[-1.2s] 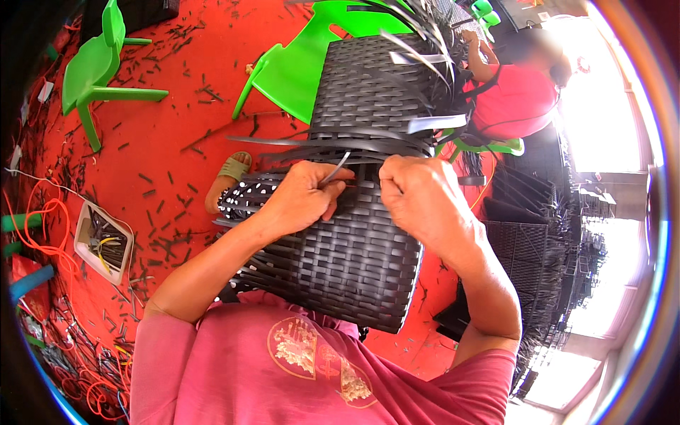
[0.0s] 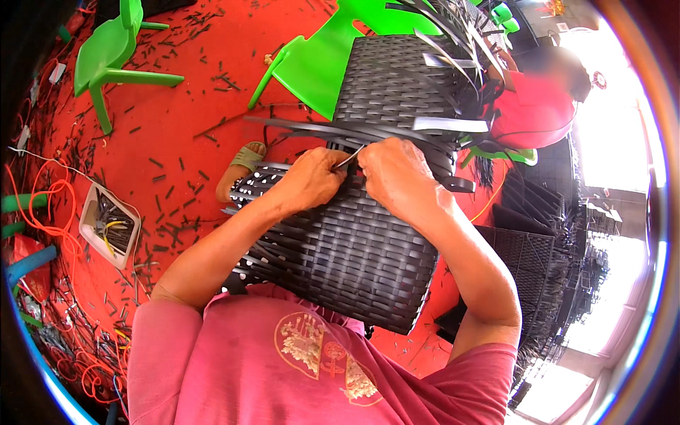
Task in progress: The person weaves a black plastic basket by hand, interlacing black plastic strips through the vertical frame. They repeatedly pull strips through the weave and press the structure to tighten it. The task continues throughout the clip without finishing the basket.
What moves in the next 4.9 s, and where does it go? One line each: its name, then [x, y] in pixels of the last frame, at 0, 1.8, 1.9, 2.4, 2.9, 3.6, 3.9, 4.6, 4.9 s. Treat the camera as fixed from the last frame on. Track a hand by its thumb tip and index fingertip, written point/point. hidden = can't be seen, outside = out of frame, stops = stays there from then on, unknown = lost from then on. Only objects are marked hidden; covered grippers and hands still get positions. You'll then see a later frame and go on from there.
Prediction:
black woven plastic basket: [382, 189] [381, 186] [383, 186] [393, 186] [400, 187] [392, 191] [400, 194] [408, 194] [408, 194]
flat metal weaving tool: [348, 160] [244, 175] [233, 172] [395, 211] [390, 190] [349, 156] [303, 137] [420, 241] [367, 229]
black plastic strip: [457, 185] [286, 178] [284, 172] hidden hidden hidden hidden hidden hidden
black plastic strip: hidden hidden hidden hidden hidden [377, 153] [401, 153] [479, 256] [455, 249]
left hand: [344, 173]/[346, 175] [263, 188]/[254, 193] [252, 177]/[247, 182] [397, 200]/[419, 176] [394, 168]/[409, 161] [351, 148]/[366, 143] [332, 176]/[335, 162] [431, 262]/[429, 262] [377, 258]/[372, 260]
right hand: [375, 171]/[376, 174] [410, 247]/[413, 236] [430, 235]/[443, 215] [415, 223]/[447, 189] [413, 221]/[442, 189] [395, 168]/[396, 163] [458, 157]/[463, 149] [454, 257]/[451, 250] [519, 241]/[501, 239]

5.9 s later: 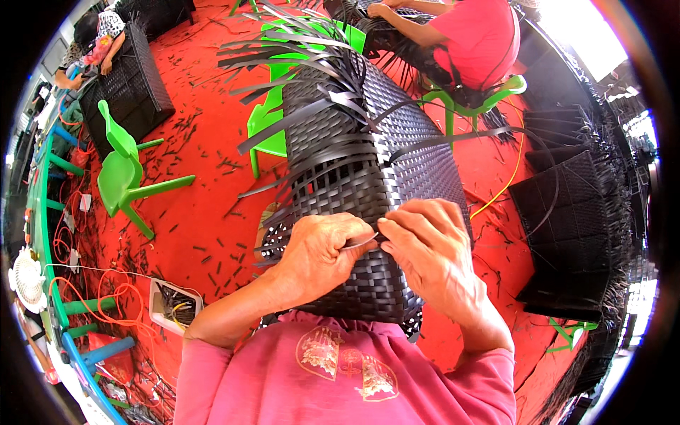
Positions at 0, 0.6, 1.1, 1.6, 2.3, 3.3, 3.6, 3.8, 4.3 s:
black woven plastic basket: [367, 191] [362, 189] [360, 188] [362, 188] [347, 193] [347, 192] [354, 194] [353, 192] [344, 195]
flat metal weaving tool: [359, 243] [346, 171] [354, 161] [348, 151] [321, 179] [303, 188] [314, 172] [300, 165] [256, 185]
black plastic strip: [547, 154] [494, 116] [486, 117] [469, 125] [436, 127] [450, 131] [455, 123] [457, 125] [432, 141]
left hand: [373, 244]/[371, 237] [350, 173]/[356, 166] [358, 168]/[364, 166] [357, 160]/[359, 165] [327, 184]/[336, 174] [308, 187]/[318, 189] [319, 189]/[324, 193] [314, 187]/[321, 189] [274, 192]/[283, 190]
right hand: [394, 237]/[394, 226] [413, 167]/[411, 167] [406, 158]/[410, 161] [395, 156]/[399, 160] [365, 161]/[365, 160] [329, 174]/[335, 169] [332, 179]/[333, 178] [324, 177]/[329, 173] [301, 184]/[306, 184]

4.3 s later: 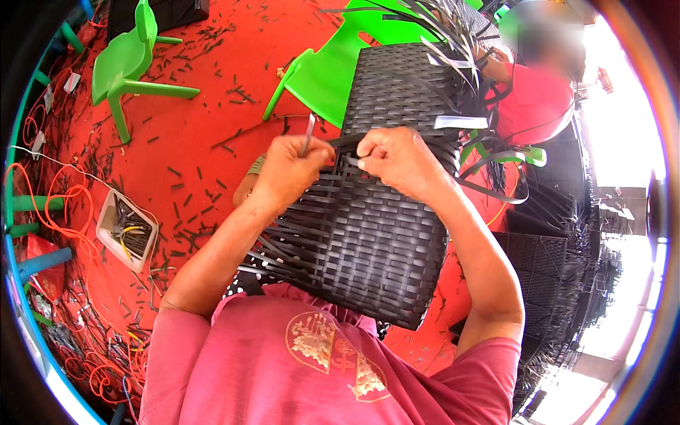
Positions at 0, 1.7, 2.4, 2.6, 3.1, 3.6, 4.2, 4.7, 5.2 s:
black woven plastic basket: [391, 189] [393, 189] [384, 187] [384, 190] [384, 191] [377, 187] [384, 189] stops
flat metal weaving tool: [308, 136] hidden [412, 163] [411, 156] [426, 138] [316, 167] [293, 170] [324, 164] [370, 157]
black plastic strip: [505, 191] [241, 188] hidden hidden hidden hidden hidden hidden hidden
left hand: [327, 154]/[335, 155] [147, 246]/[142, 248] [415, 171]/[418, 163] [419, 172]/[421, 165] [421, 168]/[421, 165] [327, 167]/[330, 162] [303, 175]/[304, 173] [306, 165]/[303, 153] [370, 158]/[373, 155]
right hand: [362, 160]/[364, 161] [379, 248]/[377, 228] [450, 185]/[452, 177] [447, 179]/[448, 172] [455, 176]/[450, 174] [438, 204]/[455, 176] [426, 227]/[457, 180] [421, 232]/[448, 192] [472, 209]/[475, 199]

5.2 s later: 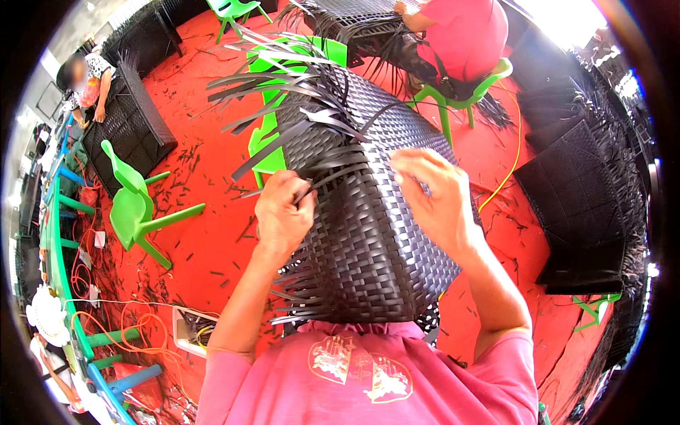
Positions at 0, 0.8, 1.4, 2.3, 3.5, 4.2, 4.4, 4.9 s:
flat metal weaving tool: [306, 193] [277, 242] [342, 254] [352, 242] [354, 174] [300, 166] [298, 182] [330, 159]
black plastic strip: [335, 175] [365, 183] [375, 127] [450, 71] [356, 165] [352, 163] [349, 166] [414, 56]
left hand: [308, 194]/[304, 192] [308, 254]/[313, 259] [360, 261]/[362, 262] [352, 245]/[348, 245] [349, 181]/[353, 171] [322, 177]/[325, 182] [316, 186]/[320, 191] [338, 171]/[335, 169]
right hand: [395, 181]/[391, 171] [418, 124]/[411, 116] [391, 248]/[373, 231] [387, 237]/[361, 214] [382, 161]/[380, 158] [355, 156]/[341, 146] [365, 159]/[350, 151] [366, 169]/[357, 160]

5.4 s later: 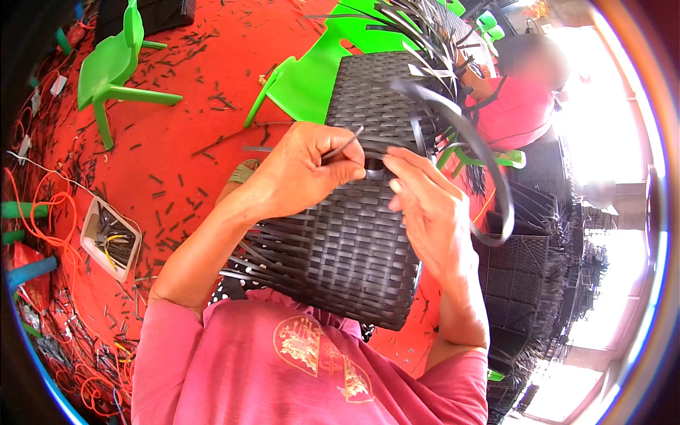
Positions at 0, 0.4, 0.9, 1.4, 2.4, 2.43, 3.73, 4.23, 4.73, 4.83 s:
black woven plastic basket: [370, 193] [373, 187] [359, 178] [369, 179] [369, 187] [369, 187] [369, 187] [365, 188] [358, 166] [372, 177]
flat metal weaving tool: [342, 145] [339, 152] [361, 146] [368, 137] [302, 129] [307, 146] [268, 127] [310, 146] [295, 132] [306, 134]
black plastic strip: [478, 143] [512, 92] [464, 104] [492, 117] [532, 131] [531, 129] [496, 124] [514, 126] [485, 132] [492, 148]
left hand: [364, 172]/[355, 173] [351, 164]/[358, 166] [361, 171]/[368, 176] [370, 164]/[367, 167] [328, 148]/[336, 148] [328, 159]/[336, 160] [293, 150]/[297, 157] [322, 161]/[315, 172] [320, 152]/[312, 158] [323, 154]/[315, 159]
right hand: [398, 183]/[394, 168] [403, 172]/[406, 173] [386, 173]/[383, 166] [395, 171]/[391, 168] [382, 149]/[379, 140] [383, 153]/[381, 142] [323, 156]/[319, 153] [350, 165]/[350, 165] [335, 156]/[341, 153] [339, 157]/[346, 155]

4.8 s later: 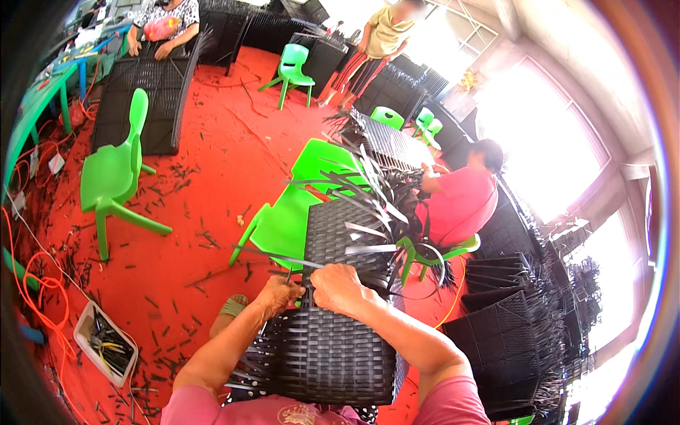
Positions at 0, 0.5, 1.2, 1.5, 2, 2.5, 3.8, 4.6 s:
black woven plastic basket: [345, 303] [347, 303] [344, 310] [345, 310] [349, 310] [355, 314] [373, 315] [380, 321]
flat metal weaving tool: [289, 276] [292, 277] [288, 284] [289, 284] [159, 355] hidden [346, 292] hidden
black plastic strip: [433, 255] [427, 259] [455, 252] [455, 254] [235, 336] hidden hidden hidden
black plastic strip: hidden hidden hidden hidden hidden hidden [339, 241] [360, 284]
left hand: [305, 291]/[299, 295] [306, 293]/[298, 293] [301, 299]/[302, 302] [287, 301]/[281, 302] [157, 358]/[153, 358] [261, 306]/[263, 302] [354, 281]/[356, 264] [362, 286]/[362, 268]
right hand: [318, 292]/[323, 290] [318, 294]/[322, 293] [305, 295]/[309, 294] [301, 307]/[302, 298] [323, 369]/[312, 348] [397, 304]/[399, 304] [385, 299]/[388, 287] [383, 303]/[380, 296]

